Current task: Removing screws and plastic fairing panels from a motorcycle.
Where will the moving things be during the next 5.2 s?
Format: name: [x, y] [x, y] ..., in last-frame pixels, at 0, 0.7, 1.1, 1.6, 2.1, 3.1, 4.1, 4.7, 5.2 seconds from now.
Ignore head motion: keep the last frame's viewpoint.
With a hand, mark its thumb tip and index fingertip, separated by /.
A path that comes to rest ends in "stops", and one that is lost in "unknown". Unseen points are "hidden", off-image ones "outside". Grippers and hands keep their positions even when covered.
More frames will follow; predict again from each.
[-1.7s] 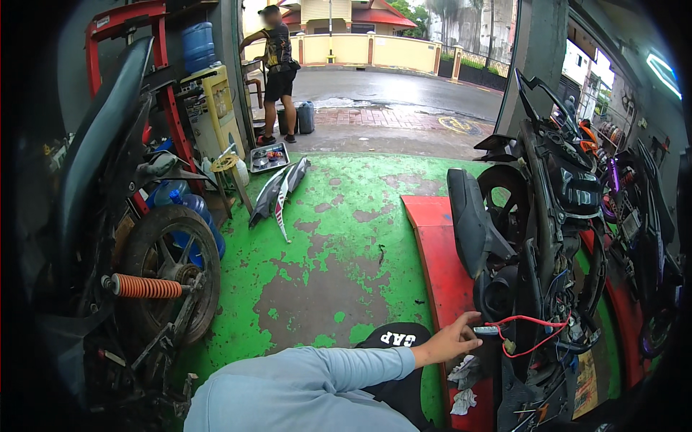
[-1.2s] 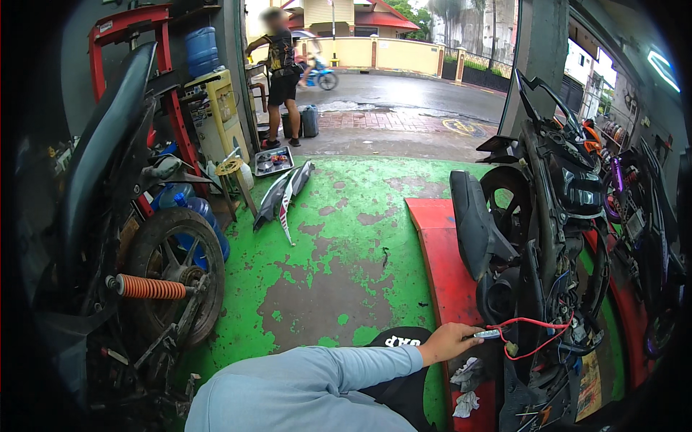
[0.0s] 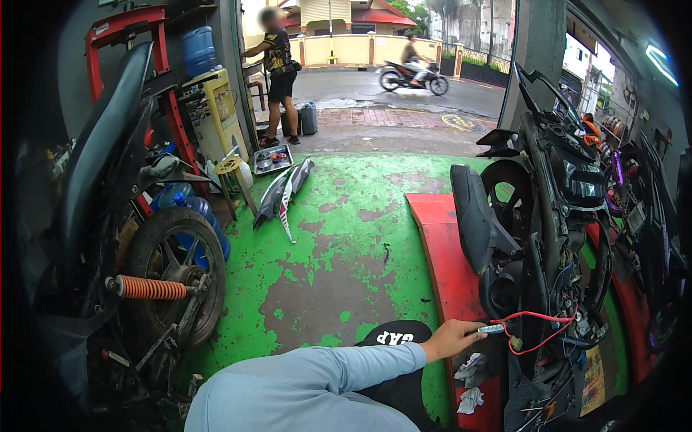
black-handled screwdriver: hidden hidden hidden hidden hidden [539, 420] outside [515, 419] outside
left hand: [485, 336]/[484, 326] [484, 336]/[485, 326] [483, 336]/[484, 326] [495, 380]/[504, 354] [503, 423]/[521, 412] [529, 403]/[542, 397] [495, 407]/[514, 401] [478, 321]/[491, 307] [480, 317]/[493, 307]

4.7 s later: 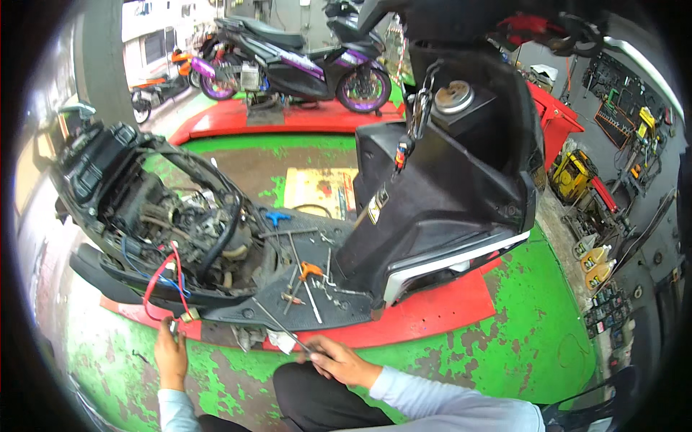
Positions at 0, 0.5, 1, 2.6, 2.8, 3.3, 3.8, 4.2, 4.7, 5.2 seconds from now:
black-handled screwdriver: [292, 336] [303, 365] [433, 372] [405, 309] [405, 310] [404, 311] [405, 311] [405, 312] [412, 306] [412, 307]
left hand: [181, 336]/[170, 319] [180, 331]/[173, 315] [192, 335]/[171, 310] [387, 305]/[386, 307] [387, 306]/[385, 308] [387, 305]/[385, 306] [386, 306]/[385, 306] [388, 306]/[384, 303] stops
right hand: [309, 360]/[303, 345] [321, 388]/[324, 375] [447, 391]/[451, 375] [424, 314]/[418, 309] [423, 314]/[416, 311] [422, 314]/[415, 314] [424, 310]/[417, 313] [419, 312]/[413, 318] [436, 303]/[433, 299] [441, 306]/[433, 305]

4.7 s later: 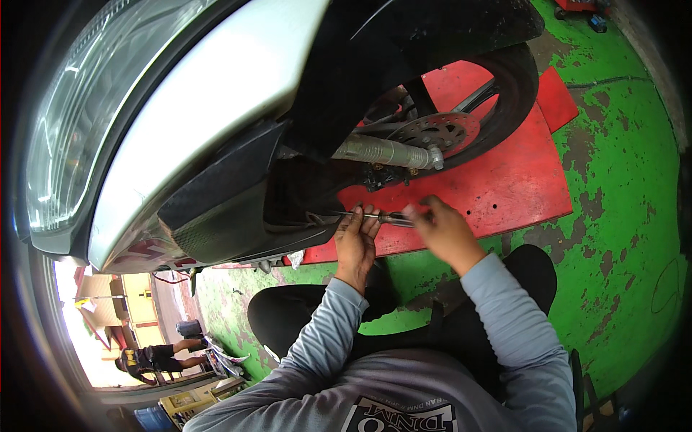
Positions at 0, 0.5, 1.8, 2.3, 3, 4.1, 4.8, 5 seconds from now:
black-handled screwdriver: [381, 217] [380, 218] [384, 221] [385, 219] [424, 218] [370, 228] stops
left hand: [356, 211]/[360, 206] [356, 214]/[359, 207] [372, 249]/[363, 231] [343, 218]/[339, 212] [366, 248]/[371, 241] [323, 223]/[341, 220] [345, 220]/[353, 226] [344, 219]/[355, 220]
right hand: [406, 216]/[418, 203] [416, 221]/[417, 213] [413, 231]/[413, 217] [412, 231]/[413, 218] [463, 221]/[461, 210] [396, 235]/[402, 224] [389, 245]/[394, 225] [390, 241]/[395, 214]

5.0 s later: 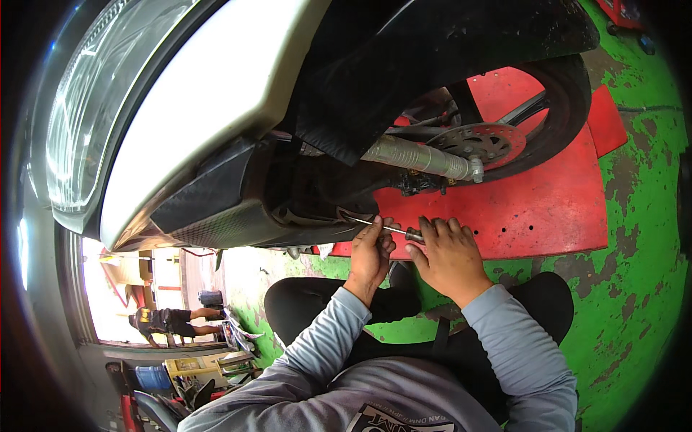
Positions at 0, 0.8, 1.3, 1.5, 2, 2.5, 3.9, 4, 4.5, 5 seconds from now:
black-handled screwdriver: [400, 231] [396, 227] hidden hidden hidden hidden hidden hidden [466, 257] [456, 257]
left hand: [376, 219]/[387, 221] [397, 237]/[397, 227] [407, 220]/[399, 211] [412, 207]/[403, 195] unknown
right hand: [417, 249]/[428, 222] [410, 245]/[413, 229] [419, 218]/[421, 211] [409, 217]/[411, 199] [415, 213]/[415, 202] [415, 216]/[414, 202] [416, 221]/[418, 206] [418, 225]/[422, 209] [483, 262]/[489, 247] [479, 289]/[496, 263]

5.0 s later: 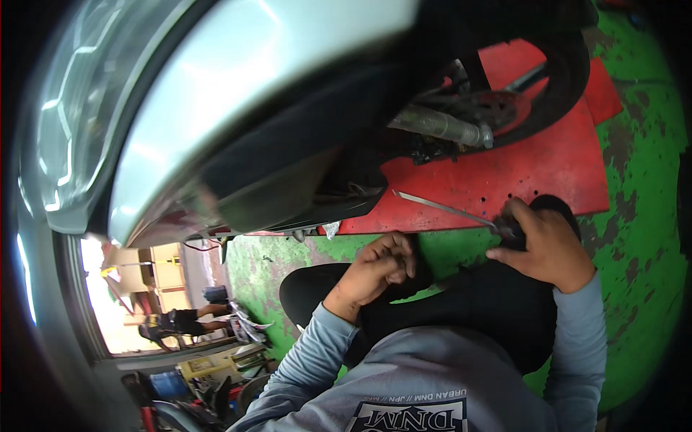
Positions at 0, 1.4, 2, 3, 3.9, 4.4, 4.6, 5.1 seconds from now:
black-handled screwdriver: [476, 219] [408, 220] [403, 194] [377, 172] [385, 168] [383, 163] hidden hidden
left hand: [398, 266]/[407, 251] [359, 210]/[365, 206] [369, 167]/[385, 166] [377, 172]/[390, 170] [382, 180]/[398, 175] [402, 189]/[414, 184] [398, 191]/[406, 184] [394, 194]/[405, 187]
right hand: [501, 249]/[514, 223] [412, 215]/[406, 226] [403, 212]/[411, 180] [382, 196]/[408, 165] [388, 191]/[410, 163] [373, 185]/[390, 168] [353, 183]/[370, 158] [364, 176]/[383, 157]

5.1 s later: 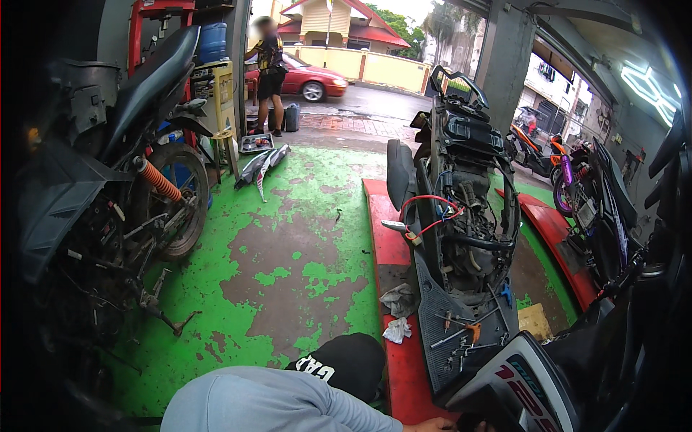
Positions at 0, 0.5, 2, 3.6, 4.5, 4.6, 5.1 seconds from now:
left hand: outside outside [413, 424]/[414, 431] [450, 353]/[449, 353] [469, 319]/[474, 319] [470, 376]/[470, 374] outside
right hand: [481, 425]/[483, 424] [481, 422]/[487, 417] outside outside outside outside outside

